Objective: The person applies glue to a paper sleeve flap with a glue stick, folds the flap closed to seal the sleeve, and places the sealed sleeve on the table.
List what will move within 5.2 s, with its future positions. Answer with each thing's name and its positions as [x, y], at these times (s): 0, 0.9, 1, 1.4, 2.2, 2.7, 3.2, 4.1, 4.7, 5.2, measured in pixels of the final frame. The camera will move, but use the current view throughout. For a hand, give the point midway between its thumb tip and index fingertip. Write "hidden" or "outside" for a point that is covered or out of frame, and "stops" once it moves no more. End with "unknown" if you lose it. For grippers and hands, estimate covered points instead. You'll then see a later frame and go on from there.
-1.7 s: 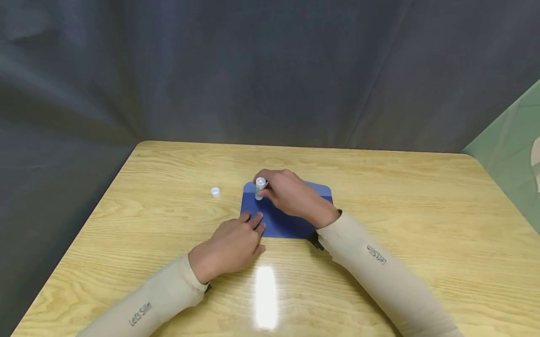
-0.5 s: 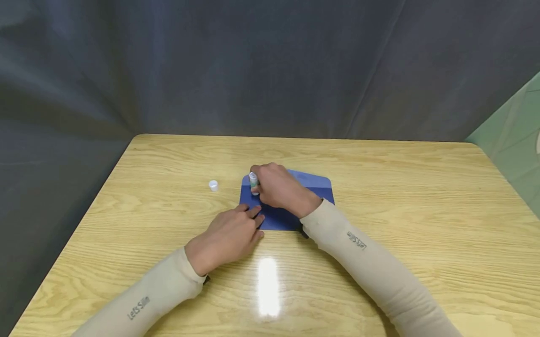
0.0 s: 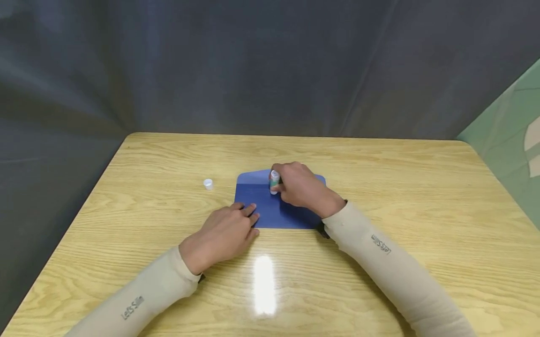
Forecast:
green and white glue stick: [274, 183] [322, 183] [323, 182] [325, 183] [319, 185] [289, 183] [257, 184] [281, 187] [308, 187] [323, 185]
right hand: [278, 188] [325, 188] [325, 187] [327, 188] [321, 190] [290, 188] [260, 190] [284, 194] [312, 192] [328, 190]

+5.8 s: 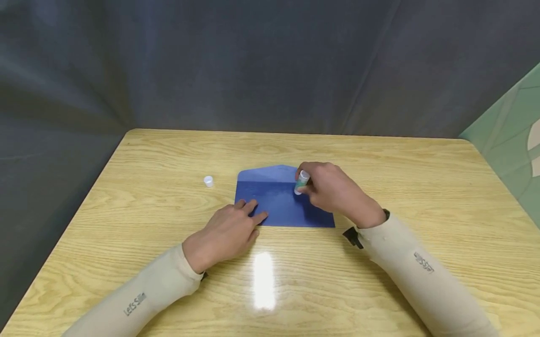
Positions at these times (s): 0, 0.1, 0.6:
green and white glue stick: [301, 183] [294, 183] [268, 186]
right hand: [303, 187] [295, 189] [272, 193]

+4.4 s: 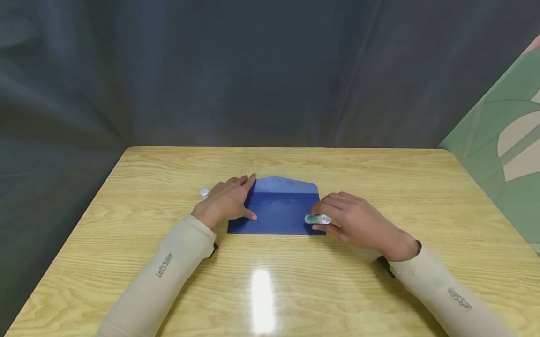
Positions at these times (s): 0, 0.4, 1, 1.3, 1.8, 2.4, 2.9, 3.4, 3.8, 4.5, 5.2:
left hand: [263, 195] [264, 195] [264, 201] [266, 206] [263, 211] [264, 212] [260, 210] [255, 209] [256, 208] [261, 212] [264, 214]

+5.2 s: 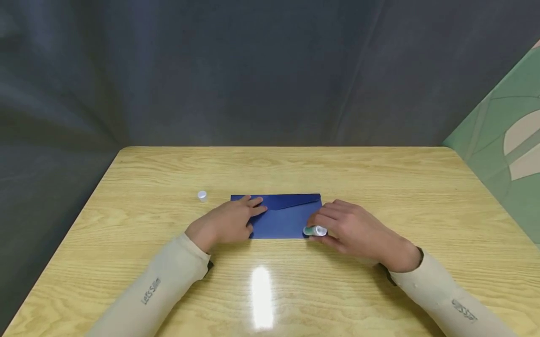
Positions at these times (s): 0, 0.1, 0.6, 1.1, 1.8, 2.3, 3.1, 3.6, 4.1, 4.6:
left hand: [264, 216] [264, 216] [267, 215] [267, 214] [277, 211] [276, 212] [283, 213] [281, 211] [287, 214] [294, 213]

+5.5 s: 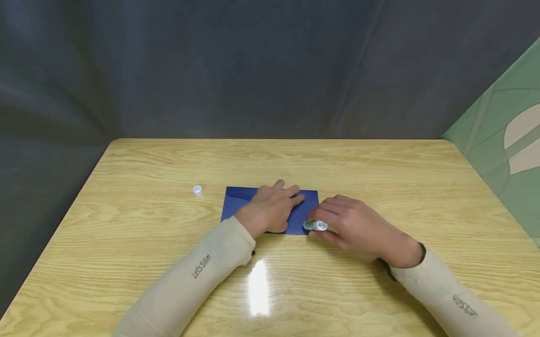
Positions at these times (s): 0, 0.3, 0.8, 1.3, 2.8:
left hand: [305, 206] [308, 206] [303, 208] [288, 205] [289, 206]

